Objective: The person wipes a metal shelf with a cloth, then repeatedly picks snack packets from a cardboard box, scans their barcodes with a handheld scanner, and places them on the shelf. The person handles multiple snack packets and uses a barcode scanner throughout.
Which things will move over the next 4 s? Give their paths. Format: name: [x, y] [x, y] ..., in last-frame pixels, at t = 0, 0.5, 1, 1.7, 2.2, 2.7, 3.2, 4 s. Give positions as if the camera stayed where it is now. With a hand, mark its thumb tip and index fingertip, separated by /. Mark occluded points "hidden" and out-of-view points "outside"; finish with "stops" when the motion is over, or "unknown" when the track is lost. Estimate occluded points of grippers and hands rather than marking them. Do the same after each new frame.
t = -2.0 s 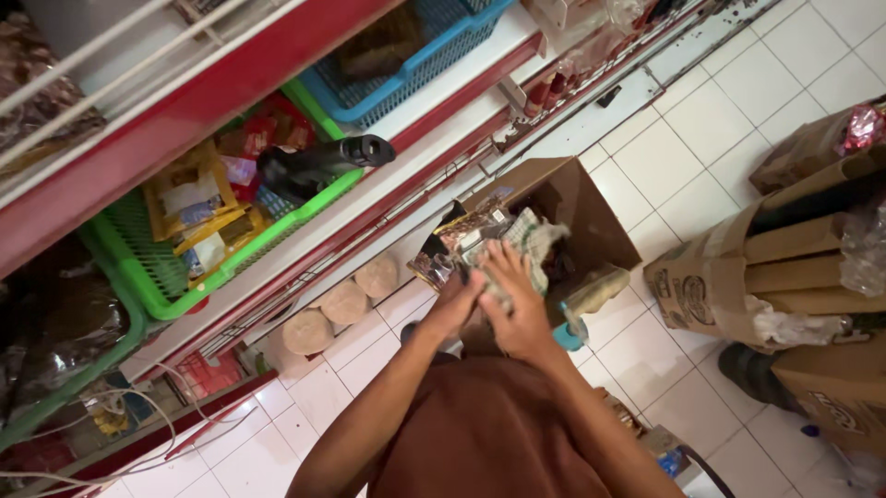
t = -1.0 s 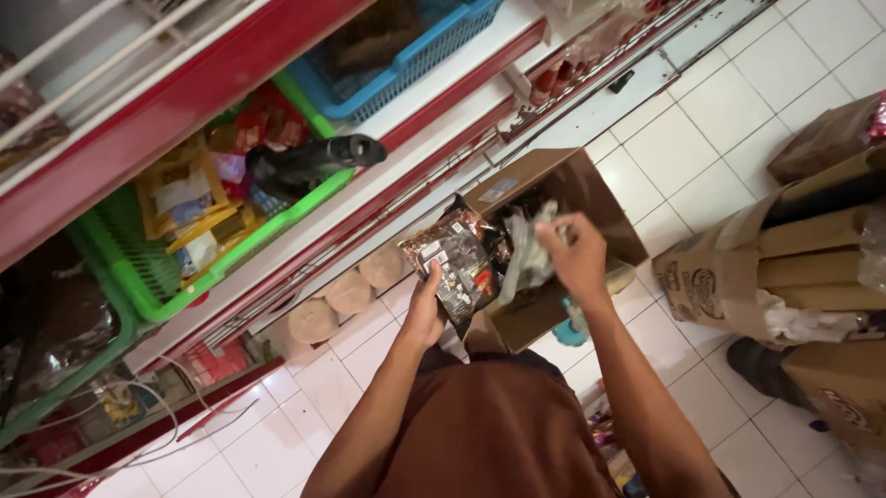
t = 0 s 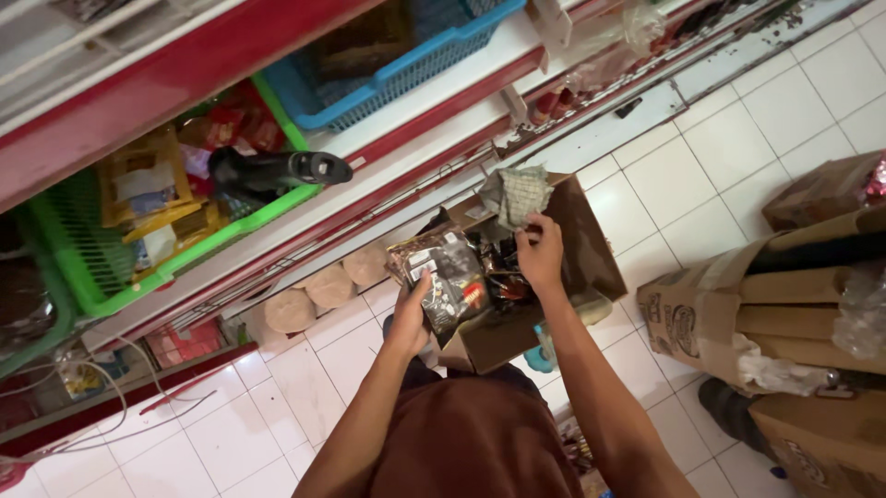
black coffee packet: [443, 279] [369, 286] [311, 279] [355, 260] [356, 254] [308, 281] [244, 311] [45, 361]
checked cloth: [516, 195] [488, 209] stops
black barcode scanner: [271, 173] [271, 173] [281, 155] [454, 280] [435, 303] [439, 218] [302, 141] [314, 154]
left hand: [426, 271]/[437, 261] [343, 287]/[348, 274] [285, 292]/[294, 280] [311, 276]/[352, 264] [321, 280]/[356, 262] [263, 301]/[302, 287] [252, 337]/[239, 312] outside
right hand: [519, 229]/[527, 218] [425, 224]/[418, 199] [315, 193]/[321, 169] [402, 327]/[406, 291] [386, 356]/[397, 333] [358, 288]/[369, 266] [219, 208]/[220, 163] [236, 351]/[179, 240]

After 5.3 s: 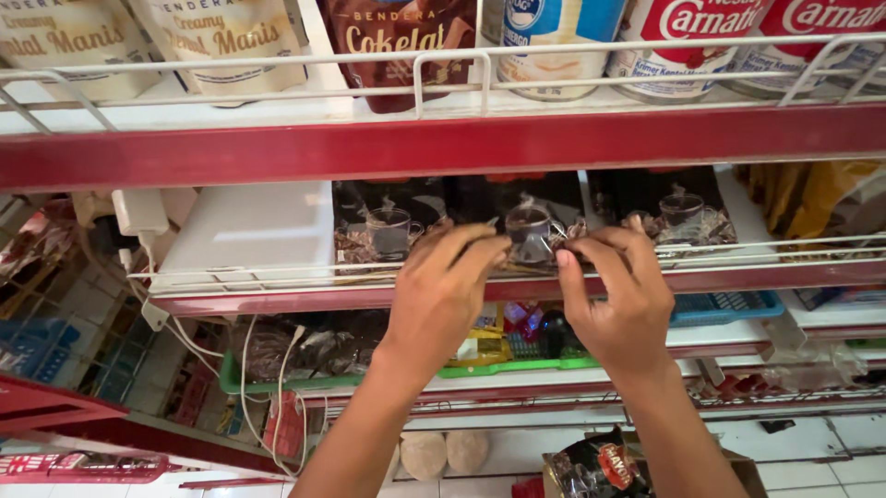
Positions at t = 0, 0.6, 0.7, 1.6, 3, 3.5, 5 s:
black coffee packet: [598, 466] [598, 466] [598, 466] [624, 467] [652, 481] [635, 479] [662, 467]
checked cloth: [699, 450] [699, 450] [699, 450] [699, 450] [699, 450] [681, 454] outside
left hand: [497, 257]/[501, 241] [511, 269]/[495, 236] [514, 271]/[498, 238] [603, 475]/[602, 450] [628, 486]/[626, 463] [606, 487]/[615, 486] outside/[619, 450]
right hand: [563, 251]/[574, 242] [545, 252]/[549, 241] [540, 250]/[550, 242] [652, 456]/[641, 456] [700, 479]/[679, 464] [696, 480]/[698, 471] outside/[695, 497]

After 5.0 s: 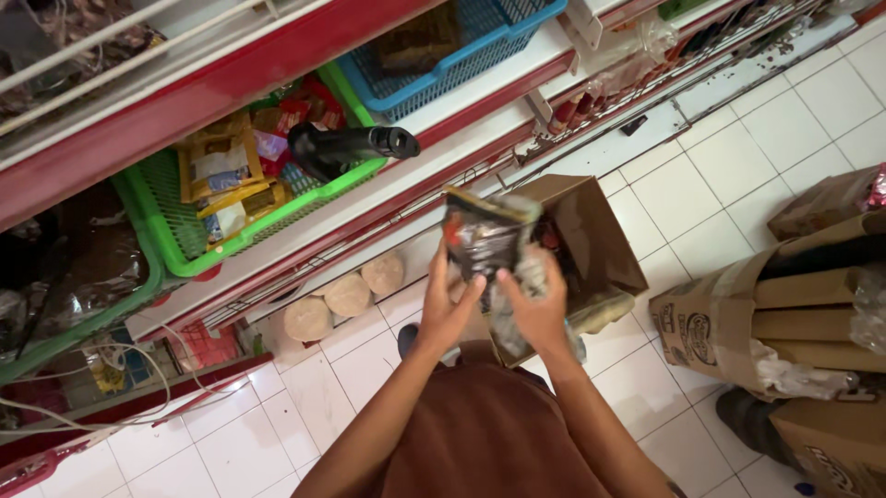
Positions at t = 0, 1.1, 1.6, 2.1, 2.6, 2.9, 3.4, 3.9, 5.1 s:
black coffee packet: [485, 238] [389, 278] [447, 283] [431, 292] [441, 287] [439, 275] [387, 277] [304, 293] [247, 258]
checked cloth: [523, 290] [503, 250] [544, 170] [470, 238] [461, 258] stops
black barcode scanner: [346, 147] [346, 147] [346, 147] [346, 147] [346, 147] [346, 147] [346, 147] [346, 147] [338, 202]
left hand: [481, 279]/[450, 238] [381, 285]/[365, 267] [438, 282]/[435, 274] [416, 293]/[423, 291] [415, 277]/[424, 279] [411, 270]/[415, 266] [339, 275]/[342, 268] [234, 309]/[205, 286] [298, 289]/[254, 270]
right hand: [502, 271]/[520, 249] [550, 194]/[557, 184] [560, 166]/[568, 152] [462, 273]/[466, 255] [474, 260]/[464, 255] [462, 266]/[456, 261] [422, 255]/[417, 239] [339, 293]/[339, 266] [387, 257]/[389, 229]

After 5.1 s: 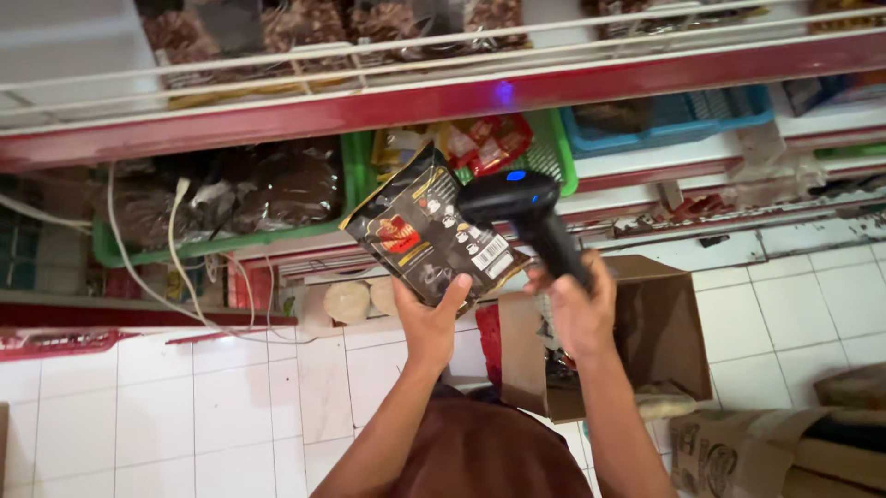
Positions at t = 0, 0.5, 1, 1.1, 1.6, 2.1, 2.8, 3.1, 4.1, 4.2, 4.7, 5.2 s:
black coffee packet: [429, 232] [414, 234] [386, 231] [387, 230] [406, 225] [427, 217] [384, 181] [215, 35] outside outside outside hidden
black barcode scanner: [526, 214] [547, 266] [527, 290] [527, 291] [547, 194] [524, 173] [548, 180] stops
left hand: [465, 276]/[425, 244] [448, 279]/[422, 253] [430, 271]/[391, 248] [430, 269]/[391, 247] [440, 275]/[394, 242] [447, 276]/[415, 241] [356, 294]/[338, 239] [210, 187]/[128, 118] [164, 90]/[124, 38] [170, 94]/[132, 44] [224, 120]/[151, 57] [571, 335]/[581, 317]
right hand: [559, 278]/[563, 254] [516, 298]/[522, 271] [523, 312]/[522, 292] [524, 314]/[521, 292] [526, 246]/[539, 213] [528, 192]/[539, 178] [461, 231]/[456, 172] [325, 179]/[387, 27] [255, 77]/[256, 31] [253, 83]/[264, 52] [291, 93]/[285, 52] [593, 300]/[583, 299]

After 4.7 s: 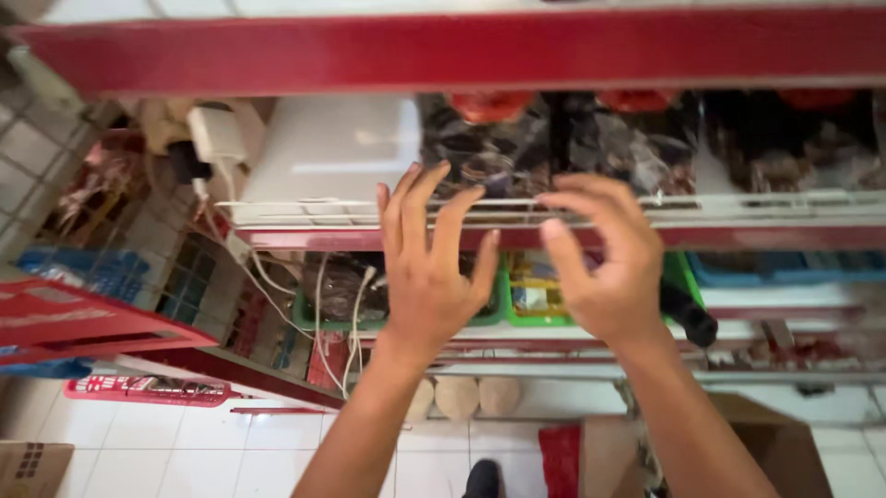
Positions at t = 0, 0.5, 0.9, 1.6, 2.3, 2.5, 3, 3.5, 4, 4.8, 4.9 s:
black coffee packet: hidden hidden hidden hidden hidden hidden outside outside outside [796, 396] [747, 401]
black coffee packet: hidden hidden hidden hidden hidden hidden [738, 467] [810, 478] [758, 440] [723, 457] [737, 467]
checked cloth: [646, 415] [646, 415] [646, 415] [646, 415] [646, 415] [646, 415] [646, 415] [659, 429] [570, 416] [591, 462] [585, 461]
left hand: [493, 237]/[474, 197] [705, 468]/[715, 448] outside [698, 446]/[718, 434] [702, 436]/[718, 418] [704, 437]/[717, 418] [711, 445]/[717, 426] [663, 432]/[684, 420] [574, 379]/[577, 384] [615, 419]/[612, 424] [606, 420]/[604, 425]
right hand: [551, 226]/[554, 200] [719, 432]/[706, 431] outside [666, 457]/[681, 463] [664, 444]/[688, 439] [680, 445]/[691, 435] [747, 471]/[763, 462] [801, 496]/outside [726, 463]/[730, 452] [719, 474]/[718, 457] [730, 482]/[730, 466]

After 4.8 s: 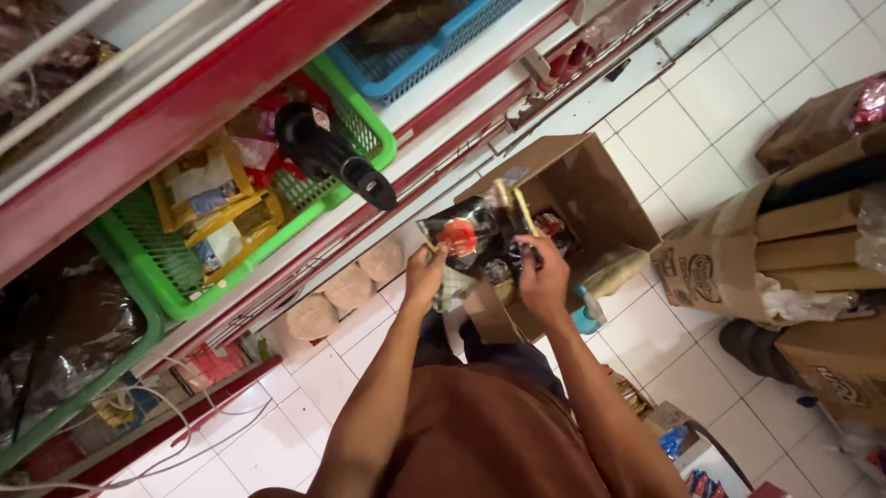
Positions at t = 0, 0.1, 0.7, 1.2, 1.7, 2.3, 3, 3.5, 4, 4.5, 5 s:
black coffee packet: [465, 232] [457, 236] [459, 265] stops
black coffee packet: [523, 232] [535, 235] [528, 249] [456, 278] [466, 283] [455, 265] [473, 270] [479, 267] [422, 257] [433, 285] [365, 287]
checked cloth: [450, 288] [447, 289] [430, 291] [513, 278] [538, 299] [470, 299] [525, 306] [480, 318] [529, 304] [493, 324] [447, 342]
left hand: [444, 245]/[447, 247] [439, 250]/[443, 251] [421, 263]/[408, 249] [422, 261]/[459, 265] [446, 285]/[463, 276] [398, 263]/[458, 255] [431, 266]/[454, 250] [454, 285]/[464, 263] [376, 254]/[404, 238] [386, 268]/[410, 256] [311, 273]/[344, 248]
right hand: [526, 249]/[519, 235] [535, 250]/[530, 238] [536, 262]/[542, 238] [482, 329]/[470, 321] [552, 306]/[551, 283] [443, 357]/[448, 312] [523, 309]/[544, 279] [469, 353]/[469, 305] [529, 309]/[539, 279] [505, 293]/[506, 283] [387, 202]/[384, 151]

